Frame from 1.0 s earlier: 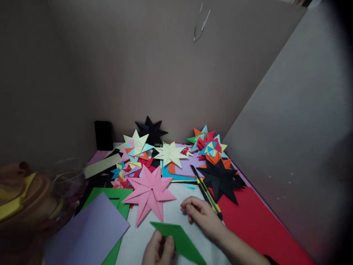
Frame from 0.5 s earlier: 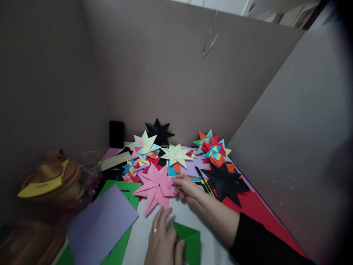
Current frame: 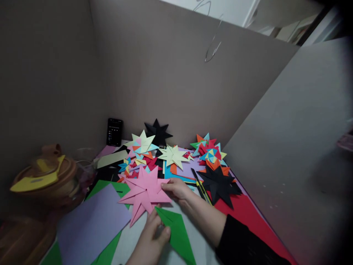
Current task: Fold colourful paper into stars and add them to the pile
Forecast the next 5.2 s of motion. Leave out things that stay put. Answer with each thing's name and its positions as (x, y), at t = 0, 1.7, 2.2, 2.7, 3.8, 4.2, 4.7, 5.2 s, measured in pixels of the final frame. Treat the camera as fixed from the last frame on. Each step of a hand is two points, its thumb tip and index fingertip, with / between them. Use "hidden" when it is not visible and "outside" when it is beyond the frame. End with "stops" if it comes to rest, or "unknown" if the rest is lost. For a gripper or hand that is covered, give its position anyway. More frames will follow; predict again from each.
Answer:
green folded paper: (176, 232) hidden (180, 236) (181, 239) (178, 232) (174, 232) (179, 241) (176, 246)
large pink paper star: (146, 191) (180, 154) hidden hidden hidden hidden hidden hidden
stack of paper stars with pale yellow top: (142, 145) (138, 134) (179, 159) (176, 157) stops
bunch of small multicoloured paper stars: (135, 166) (135, 166) (135, 166) (135, 166) (135, 161) (136, 157) (140, 160) (140, 160)
right hand: (159, 186)/(162, 186) (152, 138)/(153, 138) (189, 161)/(192, 160) (188, 157)/(191, 158) (131, 182)/(125, 173) (133, 167)/(130, 160) (143, 191)/(138, 182) (152, 183)/(146, 177)

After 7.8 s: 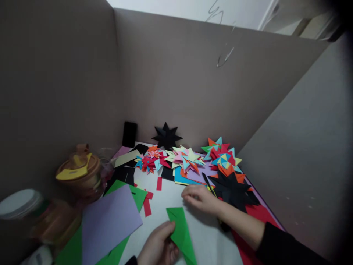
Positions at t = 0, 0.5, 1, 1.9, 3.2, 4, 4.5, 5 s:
green folded paper: (181, 233) (186, 237) (191, 240) outside outside (204, 255) outside outside

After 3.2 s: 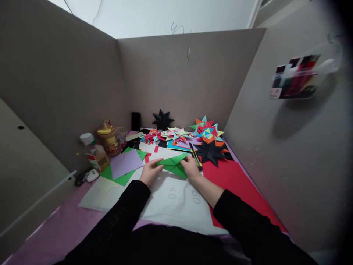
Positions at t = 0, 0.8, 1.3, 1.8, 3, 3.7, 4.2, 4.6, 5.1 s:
green folded paper: (173, 165) (165, 156) (168, 162) (167, 168) (171, 172) (171, 172) (184, 195) (184, 195) (169, 162)
left hand: (165, 166)/(163, 159) (158, 159)/(156, 163) (159, 162)/(161, 159) (161, 166)/(166, 163) (164, 168)/(167, 166) (164, 166)/(168, 166) (171, 175)/(172, 166) (168, 211)/(179, 175) (163, 168)/(164, 165)
right hand: (178, 158)/(177, 158) (176, 160)/(175, 158) (173, 164)/(175, 161) (171, 166)/(168, 165) (169, 166)/(168, 167) (171, 166)/(170, 168) (171, 166)/(171, 168) (174, 160)/(175, 161) (180, 151)/(176, 155)

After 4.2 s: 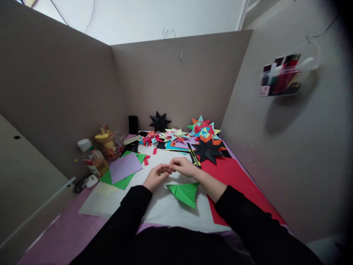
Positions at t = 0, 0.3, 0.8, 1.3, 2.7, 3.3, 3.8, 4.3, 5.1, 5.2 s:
green folded paper: (185, 194) (185, 194) (167, 163) (161, 168) (171, 176) (174, 176) (173, 179) (172, 180) stops
left hand: (170, 176)/(171, 167) (169, 213)/(178, 176) (162, 170)/(163, 167) unknown
right hand: (170, 167)/(170, 169) (173, 161)/(173, 163) (178, 152)/(174, 156) (170, 169)/(165, 169) (170, 169)/(170, 172) (171, 171)/(169, 173) (171, 171)/(169, 172) (169, 172)/(168, 171) stops

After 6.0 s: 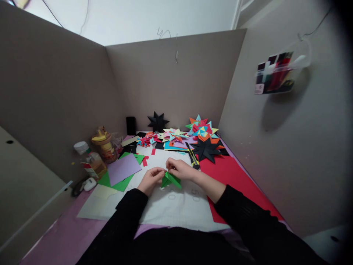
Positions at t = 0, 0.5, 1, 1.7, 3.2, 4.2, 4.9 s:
green folded paper: (170, 180) (170, 179) (171, 178) (164, 163) (166, 174) (163, 168) (158, 174)
left hand: (166, 173)/(166, 172) (167, 174)/(167, 174) (167, 176)/(170, 175) (161, 169)/(162, 165) (165, 172)/(165, 172) (157, 167)/(149, 162) (162, 169)/(159, 167)
right hand: (171, 171)/(168, 170) (171, 170)/(168, 169) (168, 171)/(167, 171) (164, 169)/(163, 166) (168, 168)/(166, 166) (169, 164)/(173, 159) (164, 174)/(166, 174)

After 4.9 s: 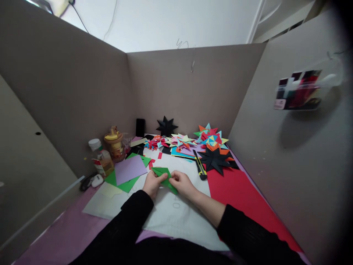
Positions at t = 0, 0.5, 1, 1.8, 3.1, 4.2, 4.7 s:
green folded paper: (165, 179) (149, 167) (170, 188) (173, 178) (164, 178) (168, 166) (163, 166)
left hand: (169, 174)/(166, 171) (152, 163)/(149, 163) (173, 178)/(171, 179) (169, 172)/(168, 172) (165, 171)/(164, 170) (160, 169)/(161, 168) (164, 178)/(167, 179)
right hand: (171, 179)/(173, 180) (173, 179)/(173, 183) (172, 177)/(175, 182) (177, 171)/(181, 177) (170, 184)/(175, 188) (171, 157)/(171, 156) (161, 167)/(162, 159)

